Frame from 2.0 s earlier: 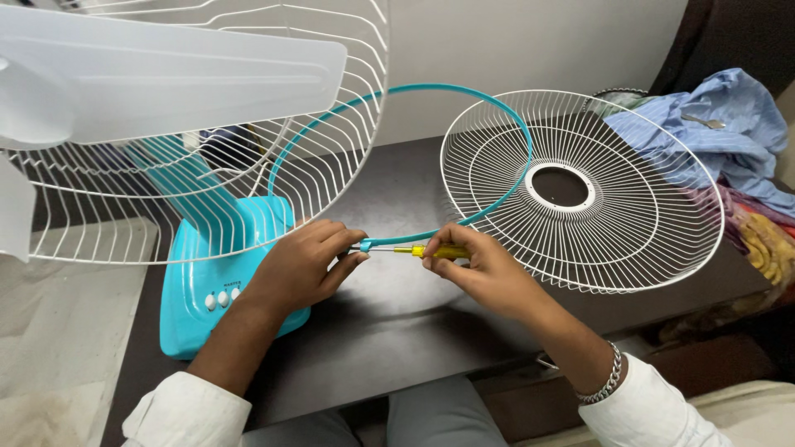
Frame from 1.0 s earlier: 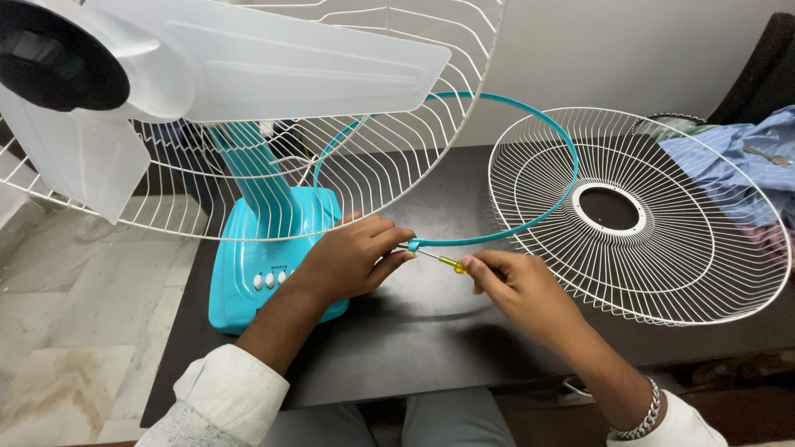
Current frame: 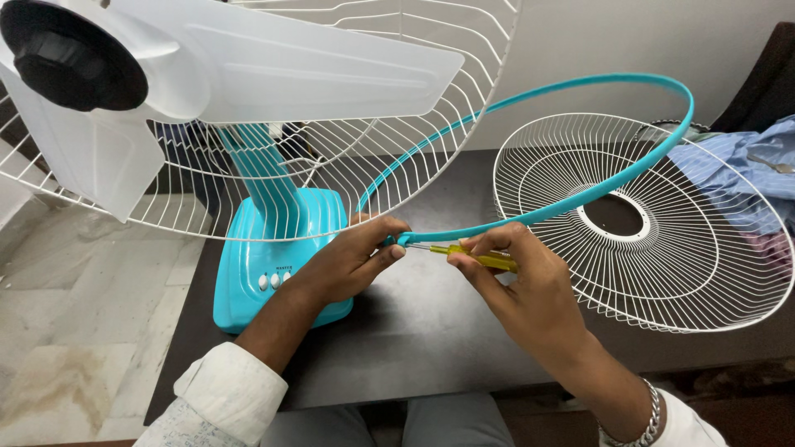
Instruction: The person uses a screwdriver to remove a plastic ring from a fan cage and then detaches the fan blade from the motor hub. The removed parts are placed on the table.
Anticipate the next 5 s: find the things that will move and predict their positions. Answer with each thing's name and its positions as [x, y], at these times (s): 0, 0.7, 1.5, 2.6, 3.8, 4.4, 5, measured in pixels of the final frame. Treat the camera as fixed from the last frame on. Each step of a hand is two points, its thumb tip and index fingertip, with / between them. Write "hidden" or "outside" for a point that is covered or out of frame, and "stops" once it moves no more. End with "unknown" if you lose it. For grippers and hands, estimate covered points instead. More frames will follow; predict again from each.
teal plastic ring: [524, 159] [507, 189] [497, 187] [491, 184] [488, 183] [486, 183] [470, 177]
yellow-handled screwdriver: [462, 253] [461, 275] [449, 277] [465, 281] stops
left hand: [405, 251]/[407, 240] [410, 263]/[408, 257] [416, 273]/[406, 269] [420, 273]/[413, 264] [420, 272]/[414, 263] [420, 270]/[415, 260] [422, 268]/[422, 246]
right hand: [457, 261]/[478, 245] [466, 282]/[483, 259] [456, 300]/[450, 279] [468, 284]/[467, 287] [465, 279]/[465, 285] [459, 290]/[460, 265] [464, 293]/[469, 286]

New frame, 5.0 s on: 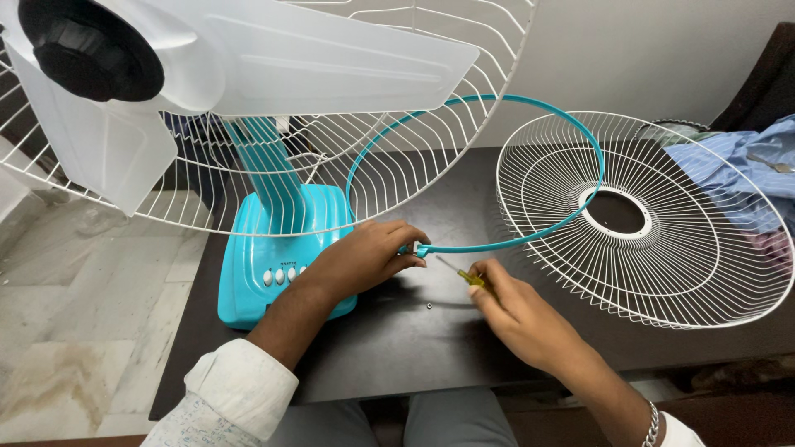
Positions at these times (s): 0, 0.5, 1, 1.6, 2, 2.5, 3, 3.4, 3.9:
yellow-handled screwdriver: [467, 276] [438, 306] [443, 295] [473, 255] [462, 265] [465, 262] [481, 264] [475, 270] [474, 270]
long metal screw: hidden [420, 261] [427, 261] [435, 264] [437, 271] [440, 269] [456, 273] [449, 281] [449, 281]
left hand: [426, 265]/[426, 243] [417, 271]/[426, 248] [418, 269]/[425, 247] [419, 272]/[421, 256] [422, 280]/[426, 263] [426, 284]/[431, 263] [418, 293]/[421, 274] [438, 297]/[441, 274] [443, 293]/[444, 281]
right hand: [468, 290]/[473, 283] [434, 319]/[430, 297] [445, 309]/[446, 295] [463, 267]/[468, 250] [459, 273]/[469, 257] [464, 271]/[474, 253] [480, 276]/[493, 255] [473, 282]/[484, 263] [472, 282]/[481, 262]

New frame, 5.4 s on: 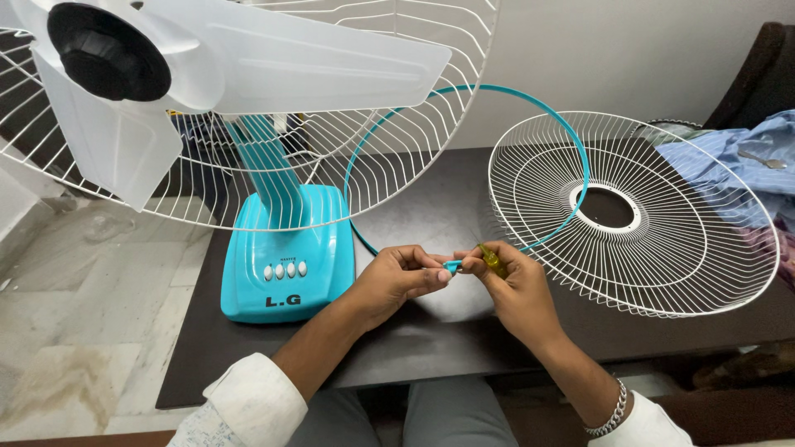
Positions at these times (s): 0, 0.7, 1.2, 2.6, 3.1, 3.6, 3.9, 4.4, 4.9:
teal plastic ring: [467, 176] [471, 176] [475, 180] [474, 185] [475, 187] [487, 192] [508, 170] [617, 177] [642, 247]
yellow-handled screwdriver: [488, 256] [496, 267] [486, 275] [503, 278] [539, 276] [602, 234] [658, 209] outside outside
long metal screw: hidden [454, 269] [456, 277] [473, 289] [506, 268] [561, 226] hidden hidden hidden
left hand: [443, 272]/[439, 271] [441, 268]/[430, 268] [444, 277]/[436, 273] [466, 293]/[471, 275] [462, 294]/[476, 263] [433, 298]/[453, 247] [368, 252]/[401, 242] [425, 241]/[451, 242] [493, 291]/[515, 280]
right hand: [467, 264]/[464, 262] [473, 270]/[474, 261] [469, 286]/[465, 274] [485, 285]/[476, 293] [522, 276]/[508, 275] [573, 228]/[566, 222] [625, 201]/[622, 196] outside outside

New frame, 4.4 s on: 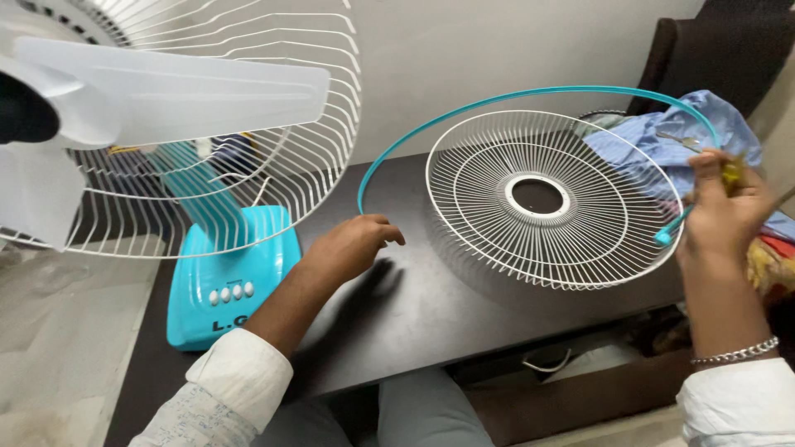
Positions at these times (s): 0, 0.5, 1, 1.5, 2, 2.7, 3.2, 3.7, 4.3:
teal plastic ring: [539, 164] [572, 225] [553, 231] [562, 226] [562, 223] [561, 214] [539, 177] [572, 206] [426, 203]
yellow-handled screwdriver: [728, 171] [793, 266] [615, 312] [624, 310] [615, 317] [608, 317] [619, 310] [654, 333] [763, 316]
long metal screw: hidden hidden [575, 311] [586, 317] [582, 311] [582, 314] [589, 305] [611, 337] hidden
left hand: [375, 243]/[400, 241] [442, 283]/[461, 269] [455, 290]/[482, 292] [464, 282]/[484, 274] [445, 269]/[466, 272] [435, 256]/[454, 255] [438, 252]/[454, 250] [424, 274]/[454, 281] [411, 283]/[438, 292]
right hand: [698, 156]/[701, 157] [756, 258]/[751, 260] [596, 315]/[587, 307] [602, 319]/[594, 312] [602, 324]/[600, 303] [603, 322]/[597, 303] [617, 314]/[611, 299] [633, 339]/[624, 333] [743, 299]/[737, 300]

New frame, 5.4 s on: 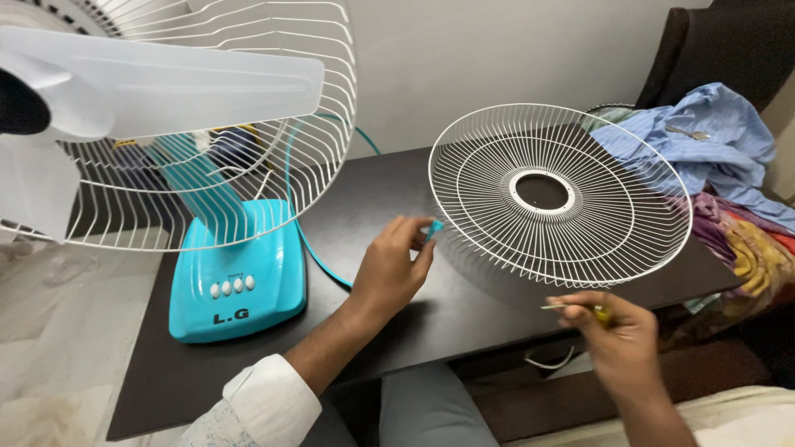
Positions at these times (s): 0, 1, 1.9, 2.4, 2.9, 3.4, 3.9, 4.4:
teal plastic ring: [342, 205] [382, 272] [371, 278] [382, 229] [492, 93] [512, 100] [446, 75] [447, 102]
yellow-handled screwdriver: [601, 314] [444, 292] [430, 286] [582, 109] [655, 77] [688, 88] [672, 111] [728, 121]
long metal screw: [550, 307] [419, 299] [401, 295] [537, 113] [613, 70] [657, 86] [664, 102] [672, 119]
left hand: [433, 243]/[432, 225] [478, 416]/[491, 399] [377, 212]/[375, 209] [397, 172]/[391, 157] [453, 127]/[444, 97] [409, 43]/[412, 17] [362, 19]/[382, 24] [350, 44]/[361, 19]
right hand: [570, 309]/[564, 298] [431, 291]/[423, 299] [417, 289]/[408, 295] [545, 113]/[545, 112] [645, 80]/[648, 73] [693, 99]/[703, 93] [657, 118]/[667, 111] [691, 116]/[692, 114]

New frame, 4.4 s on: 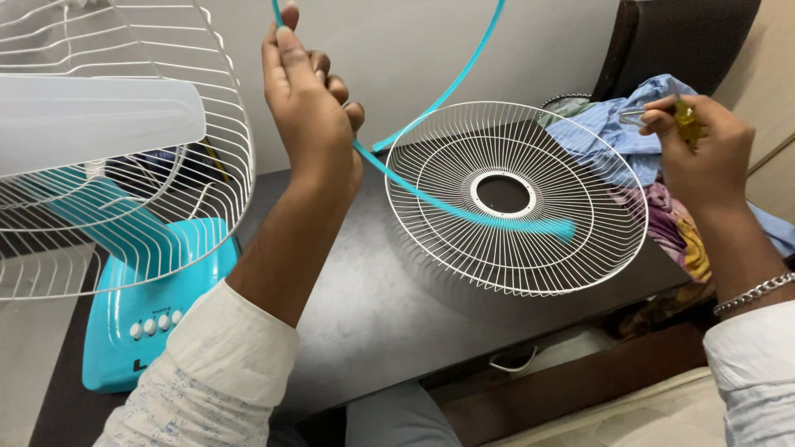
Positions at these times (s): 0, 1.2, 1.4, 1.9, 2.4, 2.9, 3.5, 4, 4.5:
teal plastic ring: [404, 99] [537, 195] [534, 217] [503, 209] [504, 213] [503, 237] stops
yellow-handled screwdriver: [684, 119] [731, 137] [723, 168] [674, 170] [674, 169] [682, 201] [605, 199] [521, 180] [514, 180]
long metal screw: [631, 117] hidden hidden hidden hidden hidden hidden [502, 198] [502, 197]
left hand: [284, 36]/[297, 6] [366, 167]/[372, 162] [365, 178]/[359, 169] [349, 172]/[348, 163] [362, 177]/[356, 168] [360, 208]/[354, 188] [370, 203]/[357, 185] [384, 210]/[377, 186] [394, 219]/[389, 195]
right hand: [649, 114]/[650, 112] [694, 135]/[685, 146] [693, 163]/[687, 168] [648, 168]/[641, 173] [654, 162]/[646, 169] [659, 190]/[655, 192] [590, 209]/[586, 203] [509, 194]/[516, 191] [509, 196]/[518, 186]

